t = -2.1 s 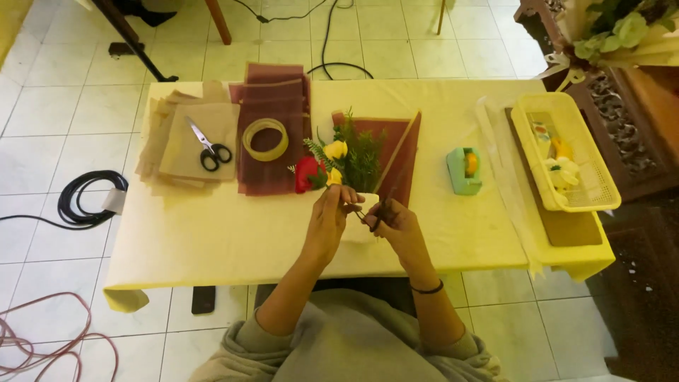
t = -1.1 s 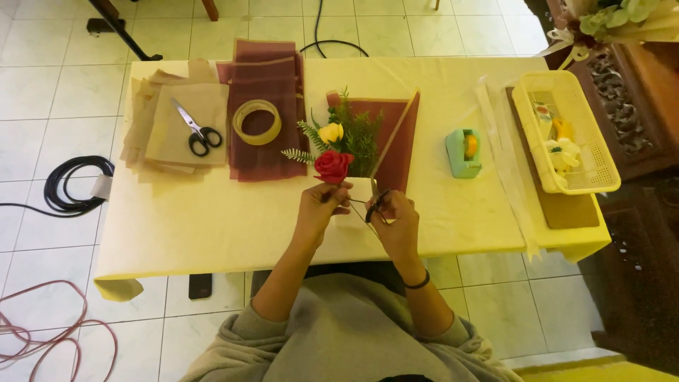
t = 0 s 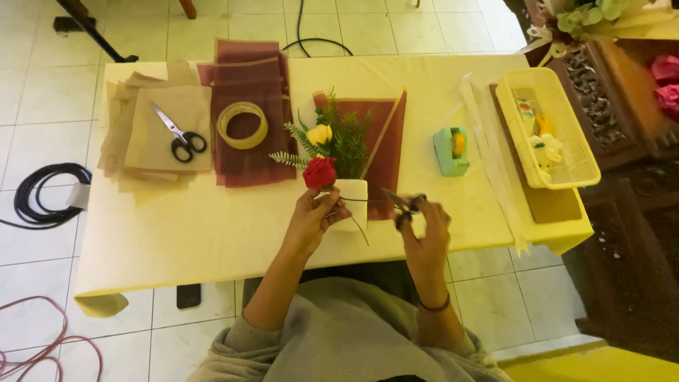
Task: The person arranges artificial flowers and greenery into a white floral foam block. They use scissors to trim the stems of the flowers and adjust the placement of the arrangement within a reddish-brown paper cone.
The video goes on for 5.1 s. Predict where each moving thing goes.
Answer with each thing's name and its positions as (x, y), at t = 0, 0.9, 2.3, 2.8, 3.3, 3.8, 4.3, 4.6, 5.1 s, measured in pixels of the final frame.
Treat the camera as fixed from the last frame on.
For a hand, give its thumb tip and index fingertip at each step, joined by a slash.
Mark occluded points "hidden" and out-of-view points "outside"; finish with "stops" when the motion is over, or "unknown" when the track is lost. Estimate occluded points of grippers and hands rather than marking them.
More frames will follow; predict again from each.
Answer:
red artificial rose: (319, 174) (330, 188) (348, 184) (344, 187) (337, 178) (362, 190) (397, 215) (394, 224) (345, 203)
black-handled scissors: (404, 206) (361, 246) (362, 244) (364, 239) (362, 238) (425, 209) (448, 214) (452, 216) (577, 162)
left hand: (337, 195)/(337, 191) (351, 208)/(351, 201) (361, 203)/(357, 203) (364, 202)/(358, 193) (353, 194)/(345, 190) (364, 195)/(361, 179) (394, 223)/(394, 203) (395, 228)/(396, 209) (365, 215)/(361, 198)
right hand: (390, 221)/(404, 215) (349, 259)/(354, 257) (351, 244)/(357, 249) (353, 243)/(357, 250) (350, 238)/(352, 252) (384, 215)/(400, 207) (395, 227)/(411, 212) (397, 232)/(413, 218) (549, 172)/(573, 155)

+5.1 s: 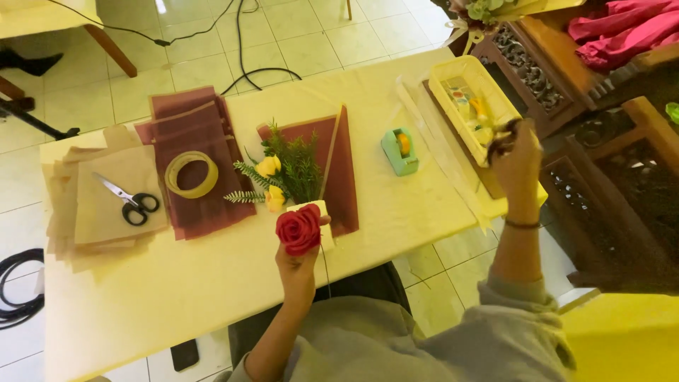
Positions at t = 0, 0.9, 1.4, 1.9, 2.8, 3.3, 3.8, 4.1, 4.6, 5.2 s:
red artificial rose: (298, 229) (267, 213) (284, 211) (339, 147) (461, 250) (457, 246) (436, 233) (387, 251) (411, 187) (390, 180)
black-handled scissors: (501, 138) (490, 115) (490, 135) stops
white foam block with yellow roses and greenery: (312, 221) (312, 221) (312, 221) (313, 224) (318, 231) (316, 235) (326, 234) (323, 233) stops
left hand: (321, 235)/(313, 220) (290, 224)/(290, 220) (301, 217)/(296, 214) (311, 219)/(280, 219) (324, 249)/(302, 223) (334, 253)/(310, 226) (334, 254)/(309, 223) (332, 245)/(307, 214) (326, 237)/(299, 212) (322, 236)/(290, 208)
right hand: (485, 150)/(499, 130) (504, 123)/(503, 129) (327, 246)/(320, 238) (352, 197)/(348, 197) (377, 212)/(374, 212) (375, 207)/(370, 208) (368, 205)/(365, 207) (362, 203)/(354, 201) (342, 192)/(342, 190) (329, 200)/(330, 198)

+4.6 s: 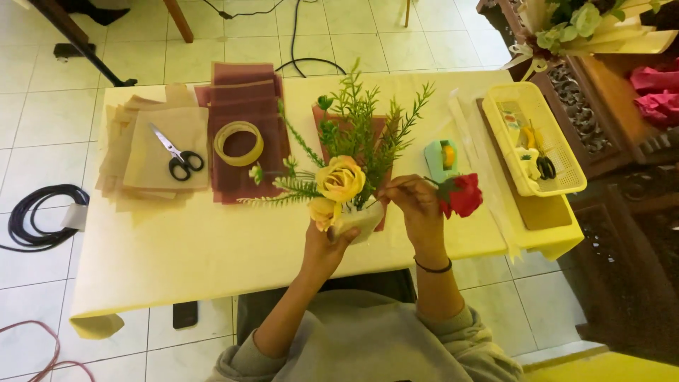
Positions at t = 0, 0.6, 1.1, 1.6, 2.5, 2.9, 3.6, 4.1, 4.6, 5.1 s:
red artificial rose: (459, 195) (437, 185) (447, 204) (455, 209) (437, 207) (424, 214) (439, 183) (455, 189) (457, 194) (455, 209)
white foam block with yellow roses and greenery: (358, 218) (354, 221) (357, 220) (363, 230) (362, 229) (360, 232) (373, 222) (387, 227) (387, 234) (383, 245)
left hand: (359, 229)/(337, 198) (355, 226)/(328, 193) (354, 226)/(330, 194) (360, 229)/(340, 195) (361, 229)/(337, 193) (361, 232)/(337, 195) (345, 225)/(351, 196) (357, 245)/(367, 198) (367, 267)/(370, 204) (359, 255)/(369, 206)
right hand: (388, 187)/(388, 185) (371, 192)/(372, 190) (393, 189)/(395, 185) (421, 192)/(423, 188) (392, 197)/(398, 195) (380, 206)/(385, 205) (398, 185)/(400, 183) (416, 189)/(408, 187) (425, 190)/(409, 187) (407, 204)/(408, 201)

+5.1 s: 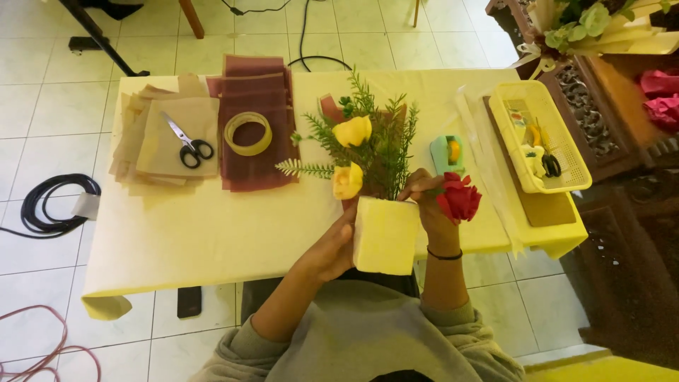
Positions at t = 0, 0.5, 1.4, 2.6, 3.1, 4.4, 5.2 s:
red artificial rose: (457, 198) (443, 203) (460, 208) (505, 205) (510, 198) (522, 210) (438, 137)
left hand: (362, 239)/(373, 194) (375, 245)/(361, 191) (373, 241)/(372, 213) (367, 258)/(370, 233) (375, 253)/(369, 238) (372, 253)/(370, 231) (376, 248)/(373, 206)
right hand: (410, 193)/(412, 190) (404, 197)/(402, 194) (413, 189)/(427, 174) (479, 189)/(466, 175) (452, 181)/(451, 173) (421, 193)/(422, 192) (439, 165)/(425, 154)

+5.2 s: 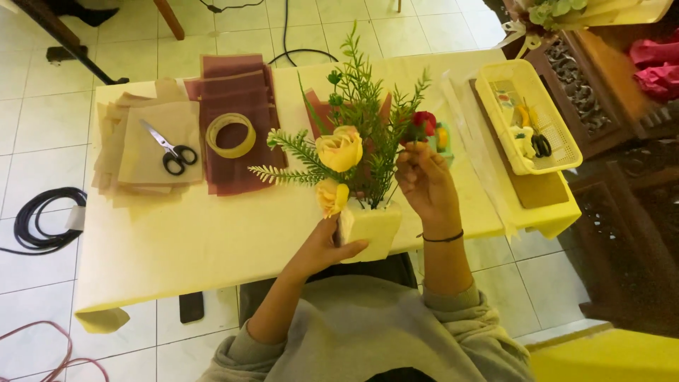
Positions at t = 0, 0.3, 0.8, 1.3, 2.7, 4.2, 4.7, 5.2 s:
red artificial rose: (422, 125) (413, 124) (473, 147) (477, 161) (453, 186) (459, 196) (467, 189) (469, 230)
right hand: (425, 154)/(411, 144) (422, 150)/(405, 133) (452, 154)/(442, 149) (446, 166)/(438, 163) (418, 188)/(411, 185) (387, 200)/(391, 197) (424, 186)/(422, 177) (420, 212)/(420, 203)

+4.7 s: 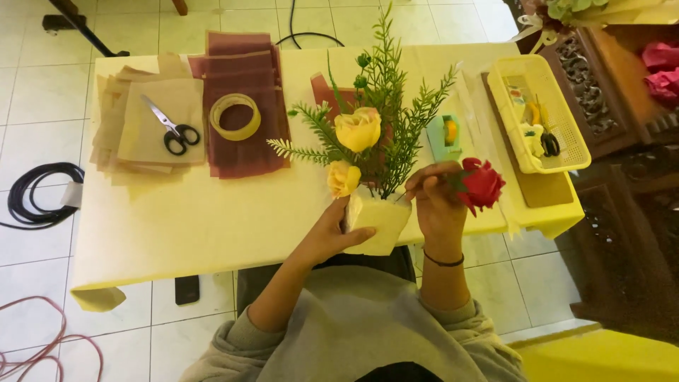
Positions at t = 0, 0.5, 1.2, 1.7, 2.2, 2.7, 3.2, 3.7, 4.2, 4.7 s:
red artificial rose: (478, 185) (478, 227) (475, 212) (483, 225) (469, 224) (463, 203) (466, 207) (463, 204) (470, 236) (453, 207)
white foam block with yellow roses and greenery: (377, 221) (377, 224) (378, 225) (381, 231) (380, 230) (379, 223) (378, 225) (384, 227) (385, 233) (378, 221)
left hand: (377, 229)/(366, 180) (378, 233)/(369, 179) (377, 238)/(368, 188) (377, 240)/(376, 193) (377, 238)/(377, 196) (376, 233)/(371, 187) (377, 233)/(375, 197) (382, 235)/(376, 192) (380, 237)/(381, 205) (377, 234)/(366, 182)
right hand: (434, 180)/(432, 171) (429, 206)/(429, 197) (425, 184)/(430, 180) (429, 208)/(423, 201) (416, 203)/(417, 200) (426, 193)/(422, 189) (423, 201)/(418, 201) (428, 189)/(423, 189) (423, 209)/(424, 205) (408, 201)/(404, 199)

